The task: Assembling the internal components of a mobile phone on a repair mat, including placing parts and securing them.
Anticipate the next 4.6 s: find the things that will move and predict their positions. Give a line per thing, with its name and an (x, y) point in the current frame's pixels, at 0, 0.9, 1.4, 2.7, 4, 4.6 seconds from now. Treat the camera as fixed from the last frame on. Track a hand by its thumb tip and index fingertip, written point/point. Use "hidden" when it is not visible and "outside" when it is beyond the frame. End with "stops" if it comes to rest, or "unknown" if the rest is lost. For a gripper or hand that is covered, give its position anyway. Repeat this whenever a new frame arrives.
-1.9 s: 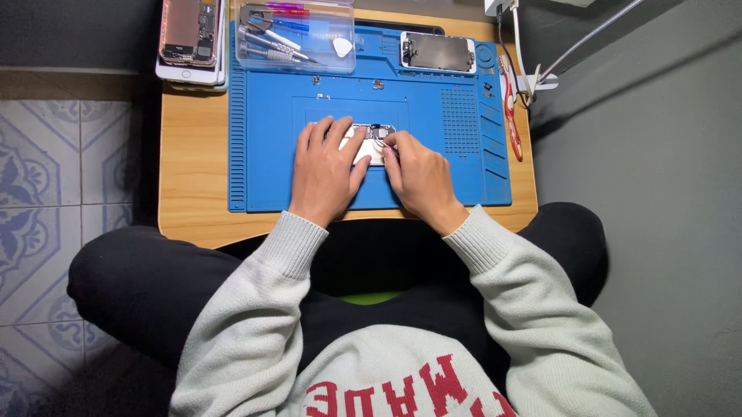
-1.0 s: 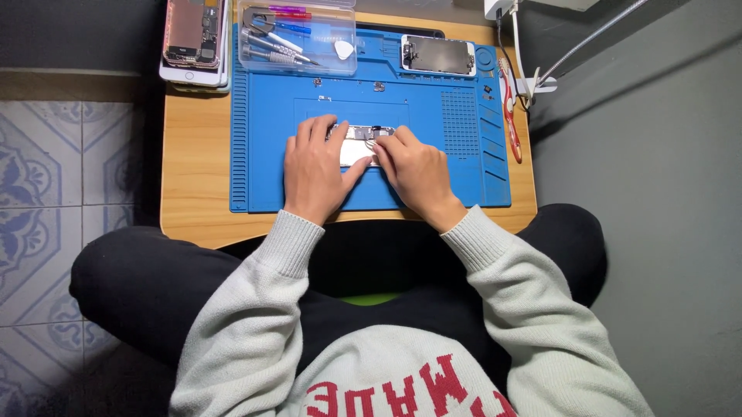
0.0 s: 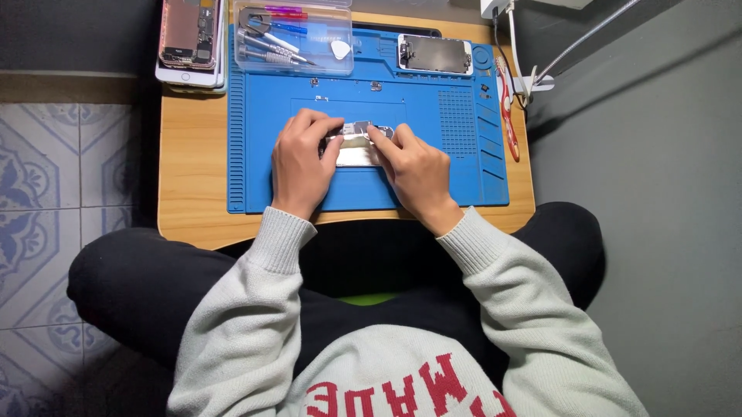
L-shaped phone logic board: (356, 131) (376, 152) (386, 148) (388, 150) (396, 156) (397, 156)
metal tweezers: (385, 143) (419, 145) (419, 152) (423, 155) (429, 159) (430, 159)
left hand: (339, 138)/(341, 126) (364, 157)/(364, 131) (372, 148)/(373, 132) (361, 145)/(367, 146) (366, 156)/(371, 152) (366, 155)/(369, 155)
right hand: (375, 144)/(368, 131) (390, 151)/(392, 138) (390, 154)/(391, 159) (395, 155)/(393, 158) (408, 154)/(404, 157) (404, 152)/(402, 157)

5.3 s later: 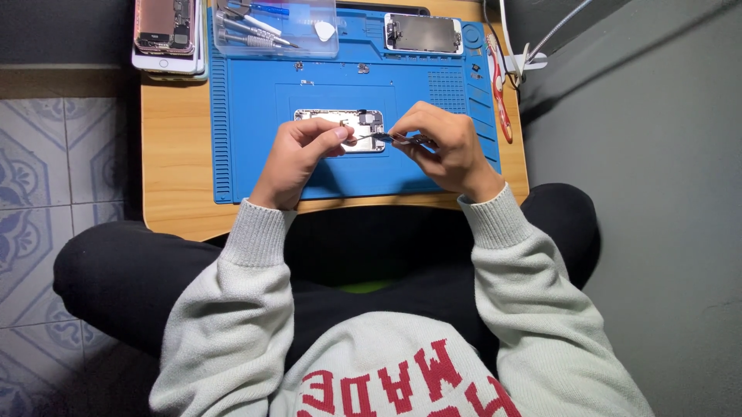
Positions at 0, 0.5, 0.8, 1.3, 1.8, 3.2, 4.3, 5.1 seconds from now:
L-shaped phone logic board: (383, 137) (380, 136) (379, 135) (384, 129) (368, 133) (381, 103) (390, 118) (390, 122)
thin black antenna cable: (351, 131) (349, 128) (348, 128) (348, 115) (356, 121) (346, 127) (331, 116) (338, 119)
metal tweezers: (415, 139) (413, 138) (414, 138) (422, 133) (415, 124) (422, 70) (408, 91) (408, 101)
left hand: (350, 129)/(354, 130) (347, 127)/(352, 127) (345, 124)/(350, 127) (341, 121)/(341, 114) (354, 128)/(358, 125) (348, 131)/(351, 128) (335, 123)/(332, 108) (340, 128)/(339, 113)
right hand: (392, 132)/(390, 136) (392, 130)/(391, 134) (392, 130)/(391, 134) (399, 127)/(398, 129) (392, 127)/(393, 124) (398, 80)/(397, 75) (390, 98)/(389, 94) (408, 111)/(398, 105)

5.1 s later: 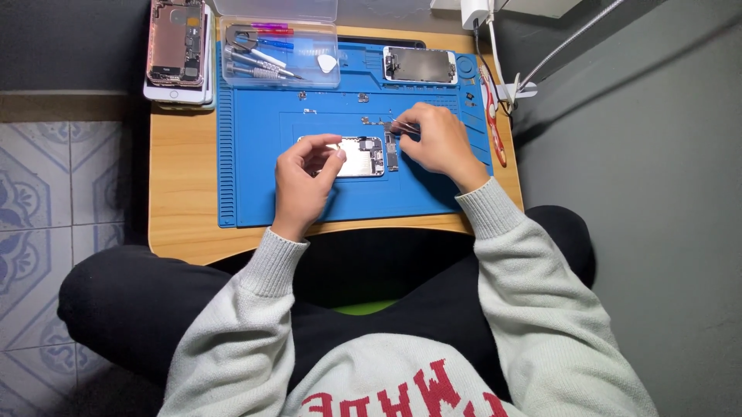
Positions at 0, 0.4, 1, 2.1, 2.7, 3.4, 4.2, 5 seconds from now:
thin black antenna cable: (340, 145) (341, 146) (342, 148) (358, 146) (356, 143) (351, 137) (292, 112) (290, 116)
metal tweezers: (406, 127) (408, 124) (410, 117) (399, 146) (400, 145) (396, 142) (331, 121) (309, 120)
left hand: (342, 154)/(341, 140) (342, 154)/(343, 141) (342, 158)/(346, 144) (343, 161)/(347, 142) (337, 152)/(337, 136) (331, 145)/(335, 141) (291, 142)/(273, 126) (299, 148)/(281, 132)
right hand: (406, 136)/(396, 130) (409, 128)/(397, 122) (402, 122)/(397, 101) (375, 146)/(371, 144) (377, 143)/(371, 144) (372, 138)/(364, 134) (315, 115)/(308, 110) (308, 118)/(303, 113)

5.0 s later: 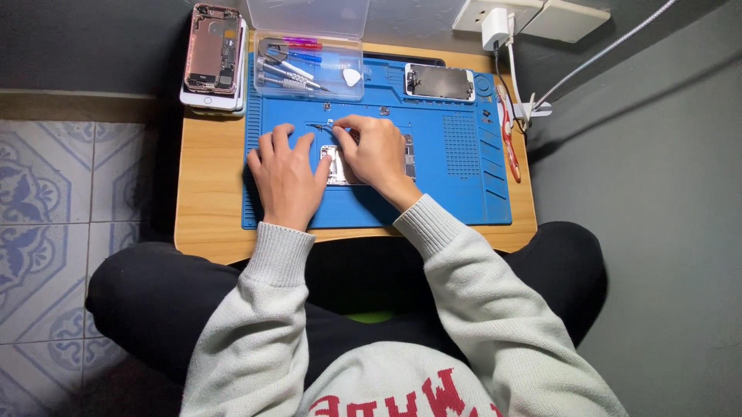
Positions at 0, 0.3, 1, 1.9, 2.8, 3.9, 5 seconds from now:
metal tweezers: (340, 131) (338, 131) (329, 124) (329, 128) (329, 124) (474, 140) (479, 132)
left hand: (327, 157)/(311, 141) (328, 157)/(311, 142) (330, 159)/(313, 141) (329, 160)/(314, 141) (329, 161)/(314, 142) (377, 186)/(373, 159) (394, 187)/(388, 159)
right hand: (339, 129)/(334, 124) (340, 130)/(335, 125) (340, 129)/(334, 121) (340, 134)/(330, 125) (340, 131)/(330, 121) (472, 146)/(476, 139) (479, 135)/(483, 125)

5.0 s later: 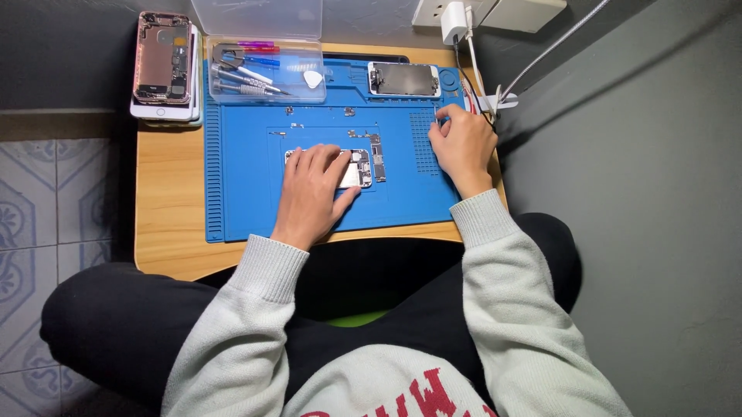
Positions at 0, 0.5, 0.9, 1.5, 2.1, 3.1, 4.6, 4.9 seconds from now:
open silver phone housing: (332, 168) (332, 168) (332, 168) (332, 171) (334, 168) (320, 166) (310, 168) (310, 168)
left hand: (357, 185)/(349, 157) (357, 186)/(344, 162) (353, 188)/(341, 159) (352, 189)/(344, 148) (349, 185)/(347, 152) (331, 183)/(326, 151) (335, 181)/(320, 150) (336, 179)/(321, 161)
right hand: (438, 126)/(442, 117) (411, 132)/(413, 120) (360, 194)/(353, 158) (358, 191)/(350, 149) (357, 187)/(354, 146) (346, 182)/(346, 155) (256, 63)/(259, 55) (264, 61)/(266, 54)

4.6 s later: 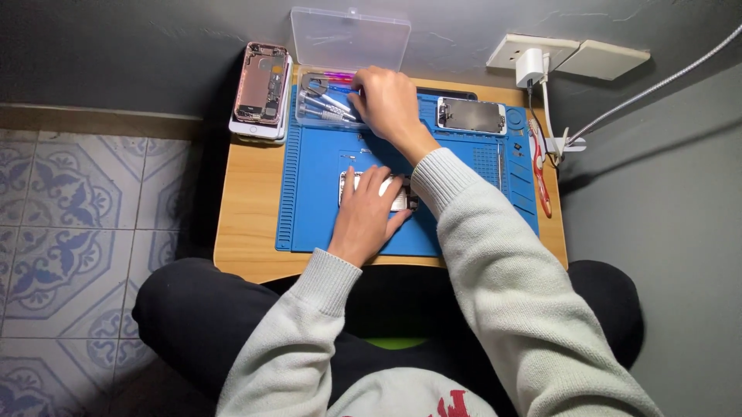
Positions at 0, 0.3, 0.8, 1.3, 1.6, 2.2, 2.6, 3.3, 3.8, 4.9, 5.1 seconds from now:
small blue screwdriver: (342, 88) (358, 89) (444, 157) (432, 162) (428, 159) (420, 167) (420, 166) (420, 167) (418, 169) (414, 176) (412, 177)
right hand: (355, 95)/(359, 88) (370, 96)/(374, 91) (441, 152)/(444, 141) (428, 156)/(432, 149) (421, 160)/(428, 146) (412, 170)/(423, 151) (411, 169)/(421, 149) (412, 169)/(421, 151) (413, 166)/(418, 159) (412, 165)/(406, 160) (414, 166)/(407, 161)

